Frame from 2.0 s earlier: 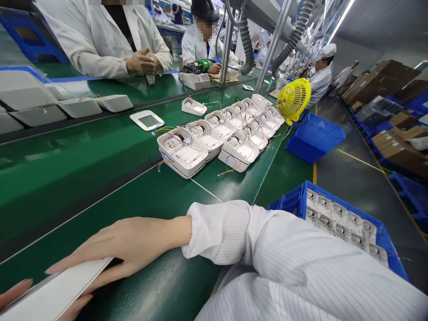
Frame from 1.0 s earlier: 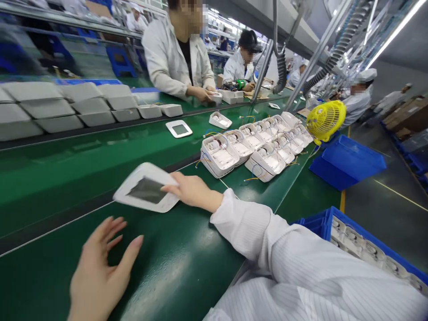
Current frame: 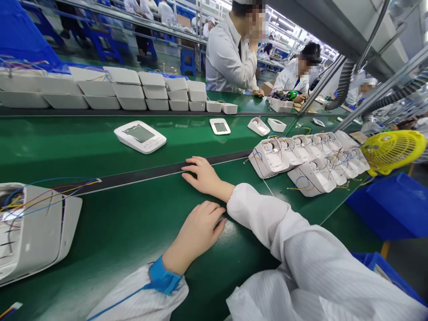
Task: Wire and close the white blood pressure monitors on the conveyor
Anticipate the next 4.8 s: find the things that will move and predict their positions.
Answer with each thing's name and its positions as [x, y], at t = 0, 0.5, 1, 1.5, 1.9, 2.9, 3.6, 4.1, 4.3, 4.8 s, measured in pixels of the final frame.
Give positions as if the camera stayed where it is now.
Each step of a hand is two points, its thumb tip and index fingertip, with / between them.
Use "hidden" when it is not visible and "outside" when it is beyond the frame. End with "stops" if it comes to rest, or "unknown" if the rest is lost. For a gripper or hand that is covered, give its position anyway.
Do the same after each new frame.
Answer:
white display cover with circuit board: [220, 127] [220, 127] [207, 132] [155, 187] [179, 186] [156, 180] [190, 204] [187, 211] [186, 217] [172, 222]
white base housing with wires: [259, 127] [259, 127] [259, 127] [259, 127] [243, 128] [219, 203] [238, 214] stops
left hand: [223, 218]/[226, 213] [221, 216]/[224, 213] [220, 213]/[221, 211] [171, 186]/[166, 175] [176, 188]/[178, 176] [156, 187]/[155, 174] [213, 213]/[212, 196] [212, 217]/[212, 200] [211, 221]/[214, 204] [212, 225]/[214, 203]
right hand: [183, 175]/[182, 170] [190, 142]/[195, 134] [202, 141]/[203, 136] [173, 182]/[167, 175] [224, 139]/[231, 127] [225, 195]/[219, 178] [266, 292]/[235, 241] [225, 195]/[221, 198] [221, 197]/[219, 194] [219, 195]/[219, 197]

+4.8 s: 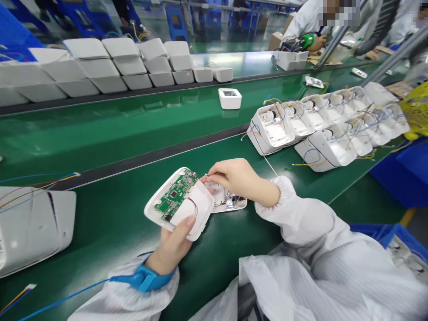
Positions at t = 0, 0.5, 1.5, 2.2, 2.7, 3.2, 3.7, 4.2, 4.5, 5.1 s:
white display cover with circuit board: [179, 203] [183, 205] [192, 202] [192, 204] [199, 182] [196, 187] [188, 193] [180, 192] [180, 193] [186, 191]
left hand: [195, 214]/[202, 189] [193, 217]/[202, 190] [201, 215]/[202, 193] [198, 217]/[205, 194] [154, 201]/[185, 174] [208, 205]/[194, 171] [197, 223]/[189, 179] [188, 219]/[186, 178] [188, 219]/[185, 179] [191, 216]/[197, 180]
right hand: [208, 179]/[208, 181] [210, 179]/[211, 181] [201, 197]/[210, 202] [200, 197]/[192, 177] [208, 185]/[211, 184] [206, 187]/[201, 170] [223, 183]/[222, 187] [199, 192]/[202, 192] stops

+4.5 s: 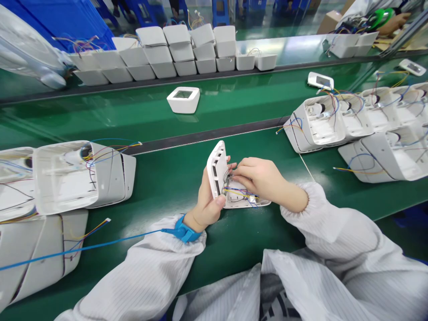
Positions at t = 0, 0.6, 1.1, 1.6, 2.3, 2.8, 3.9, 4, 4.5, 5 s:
white display cover with circuit board: [218, 172] [228, 169] [237, 168] [234, 166] [246, 168] [262, 182] [242, 181] [241, 181] [242, 186] [229, 178]
white base housing with wires: [245, 193] [245, 193] [245, 193] [245, 193] [245, 193] [261, 189] [239, 170] [236, 168] [238, 172] [226, 163]
left hand: [224, 198]/[223, 161] [227, 195]/[232, 164] [229, 195]/[231, 162] [228, 195]/[230, 162] [244, 200]/[231, 158] [241, 205]/[256, 173] [237, 177]/[231, 160] [231, 170]/[232, 170] [235, 179]/[235, 180] [225, 169]/[228, 169]
right hand: [232, 176]/[232, 177] [235, 175]/[233, 178] [232, 176]/[234, 177] [246, 191]/[244, 192] [242, 175]/[241, 179] [256, 171]/[249, 173] [241, 156]/[239, 152] [243, 156]/[239, 150] [240, 161]/[242, 162] [242, 158]/[239, 147]

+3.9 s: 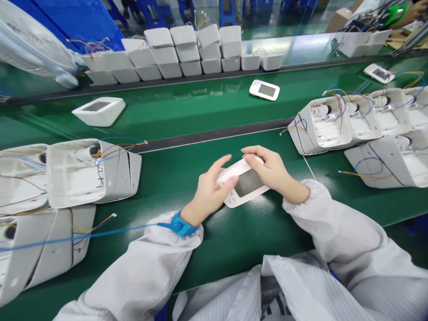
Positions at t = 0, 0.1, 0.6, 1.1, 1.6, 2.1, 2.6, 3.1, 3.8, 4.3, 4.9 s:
white display cover with circuit board: [243, 183] [242, 183] [242, 189] [229, 180] [216, 181] [189, 191] [190, 192] [241, 144] [201, 104] stops
white base housing with wires: [241, 171] [239, 169] [241, 174] [231, 164] [223, 164] [211, 173] [205, 177] [242, 147] [201, 111] stops
white display cover with circuit board: [264, 90] [264, 90] [264, 90] [264, 90] [264, 90] [264, 90] [264, 90] [264, 90] [264, 90] [182, 96] [199, 166]
left hand: [240, 178]/[234, 160] [234, 171]/[235, 170] [238, 180]/[238, 180] [228, 169]/[231, 170] [222, 167]/[228, 166] [238, 184]/[213, 145] [241, 184]/[221, 161] [230, 171]/[224, 154] [231, 173]/[236, 171] [230, 174]/[236, 174] [198, 157]/[221, 152]
right hand: [244, 156]/[242, 153] [246, 157]/[242, 151] [243, 162]/[245, 162] [244, 159]/[242, 148] [246, 155]/[241, 145] [237, 178]/[238, 159] [235, 179]/[230, 164] [264, 137]/[264, 140] [204, 126]/[205, 123] [202, 107]/[200, 102] [226, 172]/[228, 163]

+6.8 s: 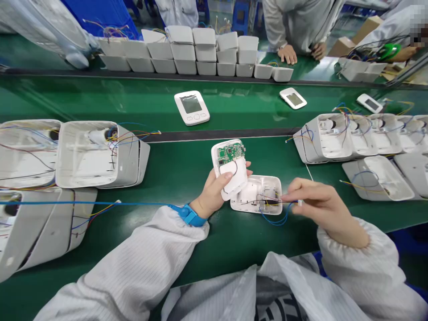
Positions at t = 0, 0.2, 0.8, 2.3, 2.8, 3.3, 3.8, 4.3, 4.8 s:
white display cover with circuit board: [230, 167] [229, 169] [226, 172] [235, 177] [238, 182] [246, 165] [243, 166] [234, 172] [231, 173]
left hand: [233, 172]/[244, 162] [236, 175]/[245, 165] [232, 177]/[240, 166] [246, 186]/[249, 174] [244, 191]/[251, 174] [216, 172]/[236, 162] [250, 188]/[238, 150] [246, 200]/[242, 159] [243, 199]/[240, 159]
right hand: [291, 209]/[282, 197] [260, 178]/[256, 179] [252, 168]/[242, 165] [248, 173]/[251, 179] [249, 177]/[251, 156] [258, 168]/[263, 162] [257, 175]/[258, 163] [258, 182]/[255, 184] [248, 180]/[249, 178]

